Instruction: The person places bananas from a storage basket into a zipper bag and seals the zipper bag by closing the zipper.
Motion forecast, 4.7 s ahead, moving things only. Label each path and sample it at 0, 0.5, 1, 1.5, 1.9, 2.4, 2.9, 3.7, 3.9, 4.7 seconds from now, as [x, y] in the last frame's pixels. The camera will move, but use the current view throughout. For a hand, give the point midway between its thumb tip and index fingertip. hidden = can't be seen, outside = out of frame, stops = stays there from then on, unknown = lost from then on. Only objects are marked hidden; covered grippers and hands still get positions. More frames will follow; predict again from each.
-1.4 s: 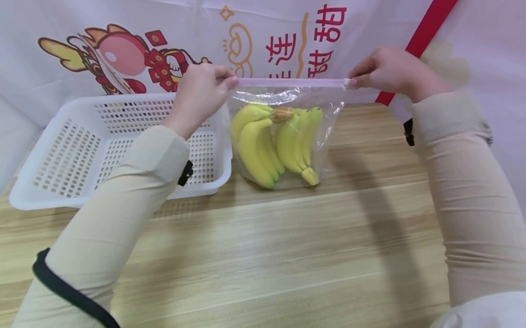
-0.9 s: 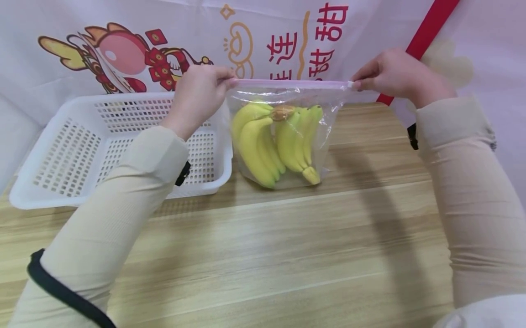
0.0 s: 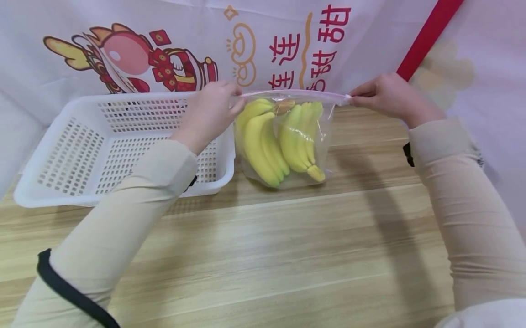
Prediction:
left hand: [241, 98] [244, 106] [243, 104] [245, 108] [247, 105] [250, 115] [255, 121] [256, 125] [257, 125] [256, 129]
right hand: [343, 101] [339, 101] [329, 98] [321, 104] [322, 104] [325, 104] [323, 106] [316, 120] [314, 122] [309, 121]

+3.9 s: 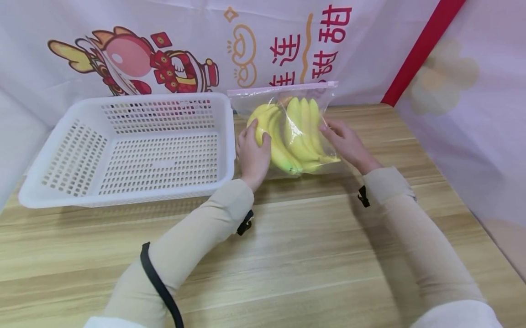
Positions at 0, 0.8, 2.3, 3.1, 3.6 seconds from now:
clear zipper bag of bananas: [289, 132] [287, 134] [300, 130] [315, 131] [315, 131]
left hand: [257, 125] [256, 130] [270, 123] [286, 123] [286, 125]
right hand: [315, 123] [310, 122] [314, 118] [332, 117] [336, 116]

